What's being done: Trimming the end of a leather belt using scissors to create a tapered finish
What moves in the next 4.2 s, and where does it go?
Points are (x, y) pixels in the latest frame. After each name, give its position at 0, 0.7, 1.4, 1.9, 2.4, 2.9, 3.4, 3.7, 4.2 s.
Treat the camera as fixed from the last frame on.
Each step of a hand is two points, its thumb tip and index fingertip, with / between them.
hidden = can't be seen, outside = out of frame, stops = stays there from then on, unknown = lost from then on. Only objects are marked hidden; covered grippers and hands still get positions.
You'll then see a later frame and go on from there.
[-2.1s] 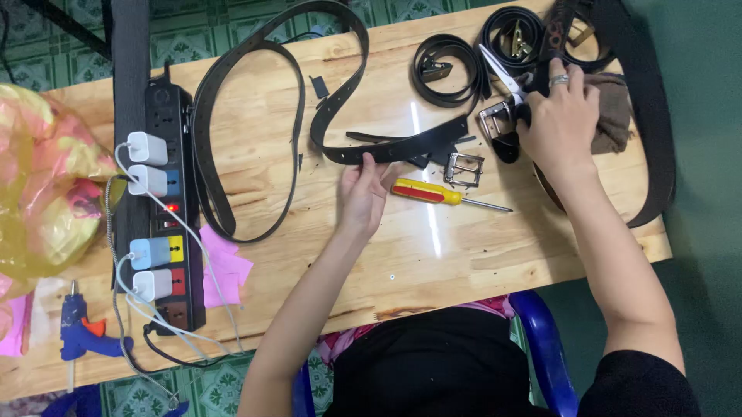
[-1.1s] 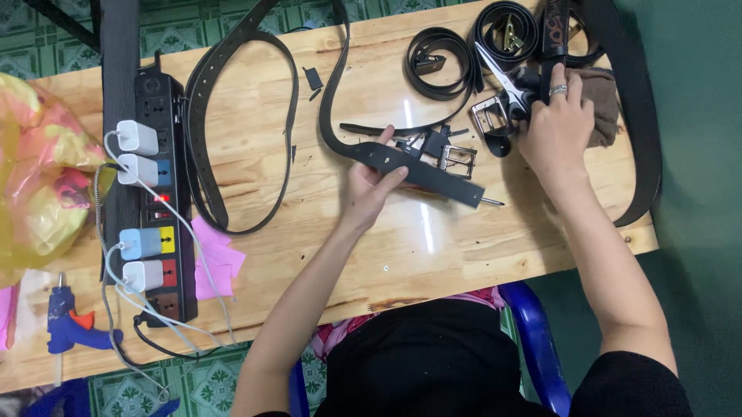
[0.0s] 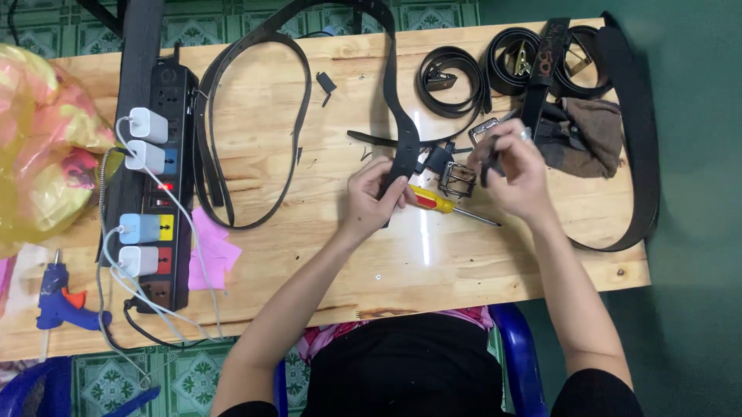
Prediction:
long black leather belt strap: (392, 95) (377, 96) (372, 99) (369, 101) (372, 96) stops
black-handled scissors: (489, 156) (446, 174) (443, 178) stops
left hand: (403, 176)/(410, 166) (390, 164)/(395, 161) (394, 159)/(389, 171) (389, 163)/(384, 172) (393, 162)/(384, 164) (392, 162)/(381, 168) (392, 162)/(386, 172) (397, 165)/(389, 169) (395, 165)/(393, 173)
right hand: (474, 168)/(482, 159) (459, 188)/(482, 176) (462, 184)/(485, 183) (452, 196)/(472, 188) (460, 186)/(485, 184) (463, 184)/(489, 188) (462, 186)/(486, 190) (462, 186)/(489, 184) (464, 187)/(487, 190)

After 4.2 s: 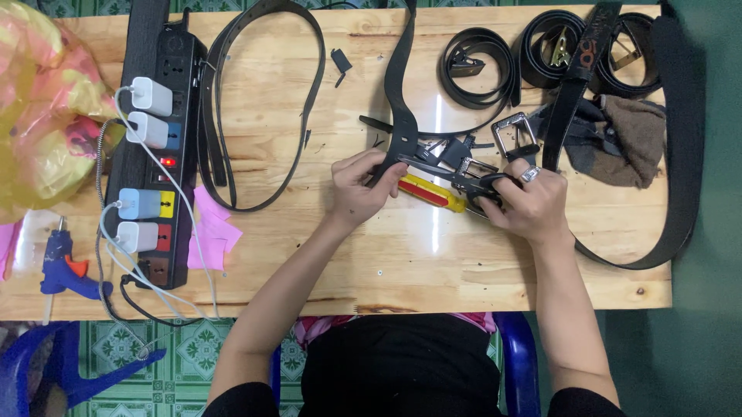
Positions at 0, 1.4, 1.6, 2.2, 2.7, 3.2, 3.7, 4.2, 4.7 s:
left hand: (406, 161)/(402, 170) (406, 160)/(405, 170) (402, 160)/(405, 167) (408, 163)/(406, 174) (405, 163)/(407, 168) (391, 157)/(396, 162) (392, 160)/(394, 161) (396, 163)/(401, 173) (391, 158)/(400, 163)

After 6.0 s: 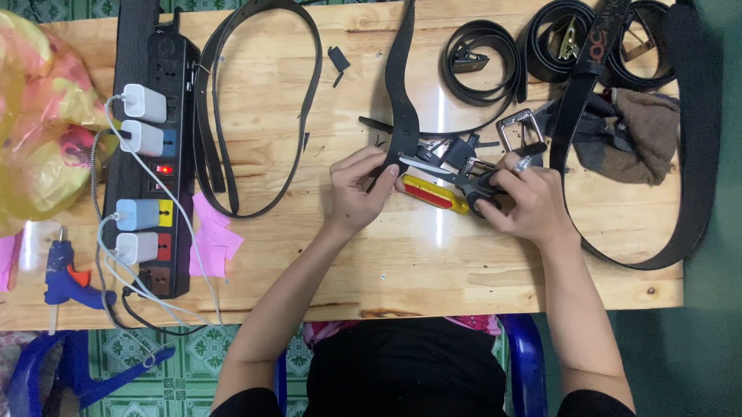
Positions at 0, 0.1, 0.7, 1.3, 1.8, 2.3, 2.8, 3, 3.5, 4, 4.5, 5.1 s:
long black leather belt strap: (394, 81) (393, 80) (386, 83) (386, 84) (390, 84) (375, 84) (382, 86) (380, 86) (384, 75) (378, 75) (378, 74) (387, 75)
black-handled scissors: (457, 180) (458, 181) (458, 183) (456, 181) (469, 159) (463, 163) (455, 182) (471, 159) (460, 172) stops
left hand: (398, 163)/(405, 170) (398, 161)/(405, 166) (397, 165)/(404, 168) (393, 163)/(403, 168) (391, 162)/(399, 161) (359, 155)/(387, 162) (377, 170)/(404, 178) (377, 172)/(403, 176) (393, 164)/(406, 153) (396, 168)/(402, 153) (395, 167)/(403, 151) (390, 164)/(405, 155)

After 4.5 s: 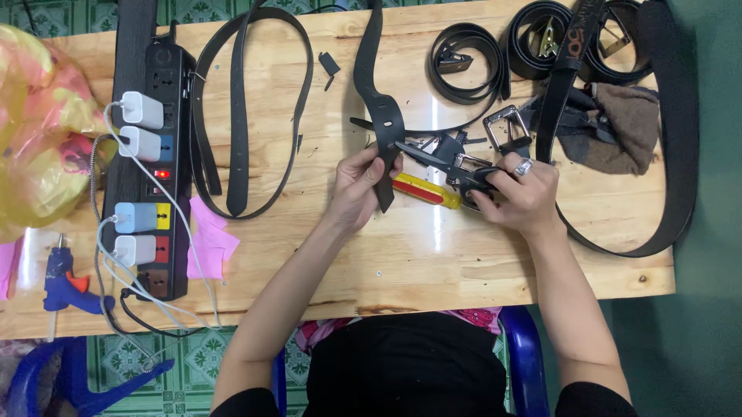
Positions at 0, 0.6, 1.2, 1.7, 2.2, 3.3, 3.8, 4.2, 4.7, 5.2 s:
long black leather belt strap: (364, 74) (373, 75) (375, 72) (387, 75) (387, 80) (385, 85) (385, 87) (385, 84) (383, 84) (387, 78)
left hand: (384, 163)/(391, 148) (379, 160)/(392, 151) (378, 158)/(394, 148) (379, 162)/(400, 137) (368, 163)/(385, 153) (363, 164)/(382, 167) (368, 168)/(385, 172) (367, 166)/(384, 171) (369, 166)/(386, 170) (369, 164)/(392, 150)
right hand: (472, 186)/(496, 186) (466, 188)/(492, 183) (472, 182)/(498, 182) (465, 182)/(496, 176) (463, 192)/(487, 179) (463, 195)/(486, 187) (463, 199)/(485, 189) (461, 199)/(484, 187) (460, 197)/(482, 187) (462, 193)/(486, 181)

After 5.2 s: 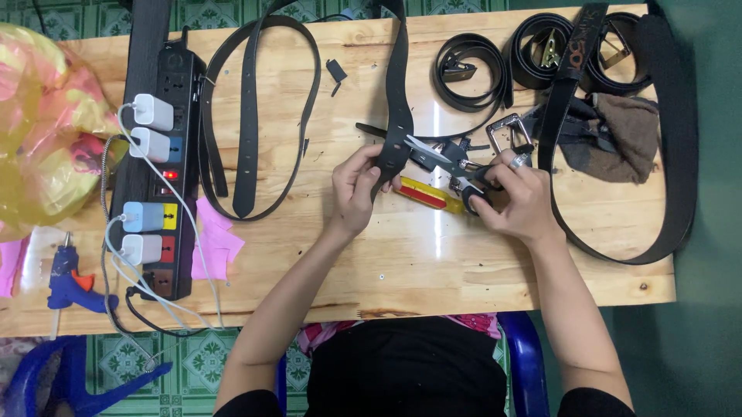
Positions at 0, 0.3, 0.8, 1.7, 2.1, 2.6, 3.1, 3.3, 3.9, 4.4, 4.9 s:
long black leather belt strap: (395, 83) (389, 83) (384, 83) (394, 85) (395, 84) (401, 86) (401, 87) (401, 83) (387, 77) (371, 88) (362, 94)
black-handled scissors: (454, 169) (450, 172) (449, 175) (454, 174) (454, 175) (453, 175) (454, 174) (456, 172) (452, 173) (450, 177) (444, 184)
left hand: (377, 166)/(399, 153) (380, 158)/(394, 144) (383, 157)/(392, 138) (385, 157)/(399, 149) (384, 160)/(399, 163) (386, 162)/(401, 168) (386, 162)/(401, 170) (382, 160)/(399, 166) (388, 159)/(400, 146) (394, 168)/(387, 153) (391, 173)/(385, 169)

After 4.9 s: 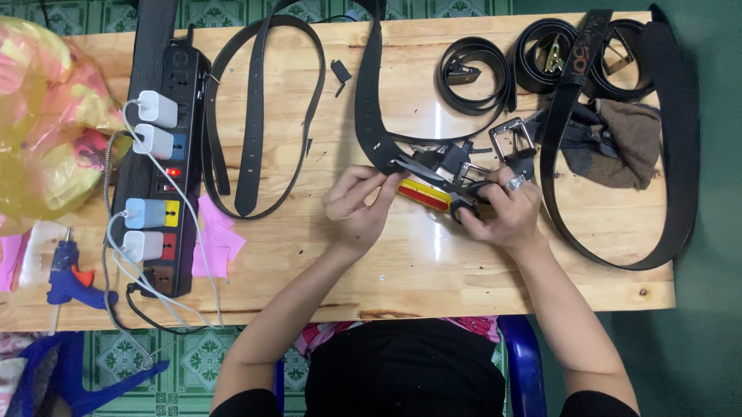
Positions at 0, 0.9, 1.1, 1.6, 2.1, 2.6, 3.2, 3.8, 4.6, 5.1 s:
long black leather belt strap: (366, 95) (368, 92) (392, 90) (399, 89) (398, 90) (400, 91) (400, 90) (400, 88) (392, 87) (393, 86)
left hand: (394, 175)/(388, 170) (377, 174)/(376, 162) (382, 166)/(392, 154) (370, 153)/(384, 148) (371, 151)/(388, 150) (371, 151)/(387, 150) (372, 153)/(389, 149) (379, 159)/(391, 148) (374, 158)/(383, 142) (376, 158)/(383, 142)

